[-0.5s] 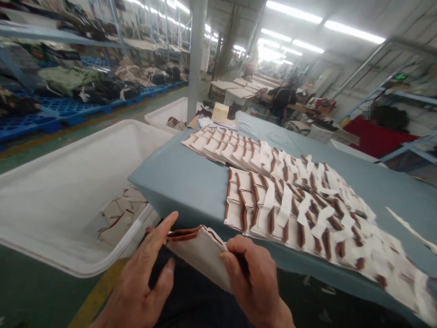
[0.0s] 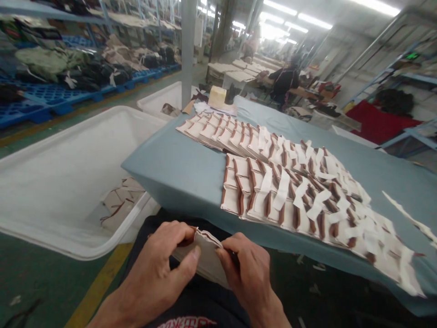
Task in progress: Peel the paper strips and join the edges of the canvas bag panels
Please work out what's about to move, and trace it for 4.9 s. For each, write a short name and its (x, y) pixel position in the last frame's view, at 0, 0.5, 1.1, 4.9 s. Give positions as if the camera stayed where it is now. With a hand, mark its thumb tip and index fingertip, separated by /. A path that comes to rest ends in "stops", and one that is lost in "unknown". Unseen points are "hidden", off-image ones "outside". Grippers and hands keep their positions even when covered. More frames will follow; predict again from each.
cream canvas bag with brown lining: (207, 259) (210, 276) (210, 271) hidden
left hand: (194, 244)/(196, 243) (202, 257)/(202, 267) (204, 251)/(200, 268) unknown
right hand: (220, 246)/(219, 255) (199, 254)/(210, 263) (205, 250)/(212, 261) (267, 167)/(272, 175)

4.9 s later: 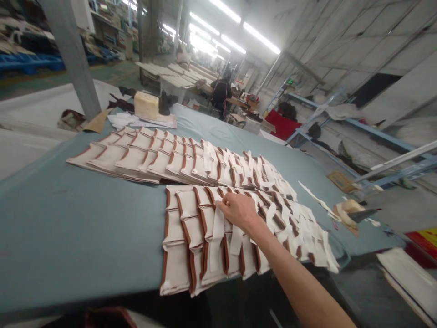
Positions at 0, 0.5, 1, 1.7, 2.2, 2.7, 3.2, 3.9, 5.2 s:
white paper strip: (219, 220) (220, 229) outside hidden hidden hidden hidden hidden hidden
right hand: (217, 202)/(224, 207) (215, 210)/(220, 203) (197, 286)/(200, 291) unknown

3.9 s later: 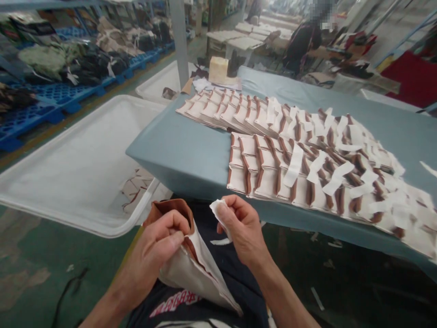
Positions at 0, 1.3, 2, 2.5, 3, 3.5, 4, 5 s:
cream canvas bag with brown lining: (191, 261) (181, 254) (189, 246) (195, 248) (193, 255) (200, 264) (208, 265) (199, 277)
white paper strip: (220, 213) (193, 232) (199, 222) (203, 227) (197, 238) (203, 251) (214, 260) (207, 275)
left hand: (186, 229)/(185, 241) (183, 240)/(194, 251) (192, 227)/(198, 239) (189, 230)/(192, 246) (186, 238)/(191, 251) (188, 238)/(190, 260) (193, 234)/(188, 258) (183, 243)/(201, 243)
right hand: (213, 204)/(215, 214) (193, 232)/(199, 239) (200, 226)/(199, 231) (199, 229)/(203, 231) (198, 233)/(206, 239) (197, 226)/(207, 238) (211, 208)/(216, 224) (195, 245)/(206, 246)

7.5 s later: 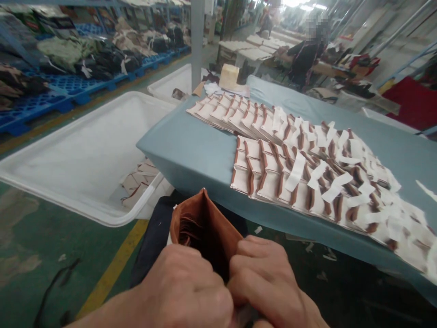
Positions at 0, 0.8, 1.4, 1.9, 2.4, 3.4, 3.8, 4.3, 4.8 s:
cream canvas bag with brown lining: (205, 251) (199, 264) (190, 270) (185, 267) (200, 262) (191, 258) (192, 259) (193, 254) (192, 252)
white paper strip: hidden (232, 273) (245, 236) hidden hidden hidden hidden hidden hidden
left hand: (231, 296)/outside (179, 209)/(177, 228) (193, 233)/(194, 248) (191, 226)/(187, 240) (196, 221)/(194, 234) (190, 214)/(186, 228) (193, 213)/(195, 225) (190, 209)/(188, 219) (193, 209)/(191, 222)
right hand: (237, 322)/(241, 316) (220, 246)/(233, 254) (237, 213)/(239, 226) (191, 236)/(210, 237) (208, 219)/(213, 227) (209, 214)/(206, 222) (199, 214)/(205, 218) (198, 213)/(200, 217) (202, 209)/(204, 216)

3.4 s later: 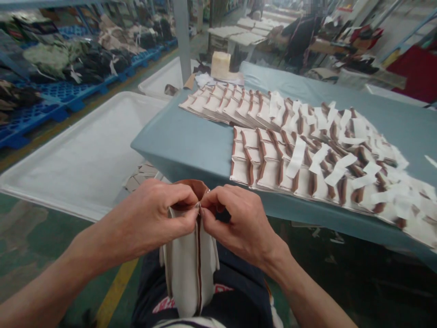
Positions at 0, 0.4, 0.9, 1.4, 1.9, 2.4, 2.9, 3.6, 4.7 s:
cream canvas bag with brown lining: (191, 253) (192, 254) (193, 250) (192, 247) (191, 243) (194, 246) (196, 253) (199, 256) (195, 257)
left hand: (187, 210)/(185, 224) (190, 208)/(194, 220) (187, 204)/(186, 215) (190, 205)/(190, 217) (190, 206)/(191, 223) (182, 215)/(188, 228) (174, 228)/(183, 242) (187, 225)/(186, 241) (187, 217)/(180, 228)
right hand: (206, 208)/(204, 216) (197, 209)/(204, 213) (196, 208)/(199, 212) (200, 204)/(202, 210) (200, 209)/(205, 215) (210, 207)/(204, 200) (199, 223)/(196, 229) (206, 216)/(207, 233) (198, 220)/(202, 220)

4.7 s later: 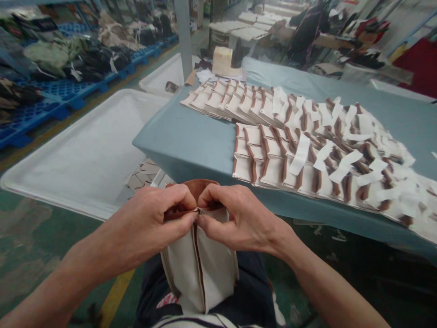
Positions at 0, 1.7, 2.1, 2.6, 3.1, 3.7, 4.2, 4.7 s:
cream canvas bag with brown lining: (199, 253) (204, 253) (212, 255) (215, 255) (208, 254) (211, 255) (213, 243) (214, 233)
left hand: (191, 213)/(184, 224) (175, 211)/(179, 220) (174, 216)/(197, 219) (196, 201)/(195, 222) (198, 214)/(187, 227) (208, 218)/(182, 238) (210, 248)/(198, 277) (247, 270)/(212, 311)
right hand: (202, 217)/(206, 217) (200, 218)/(215, 222) (202, 215)/(214, 224) (225, 212)/(218, 225) (216, 216)/(209, 226) (212, 223)/(215, 233) (227, 238)/(223, 250) (242, 289)/(243, 281)

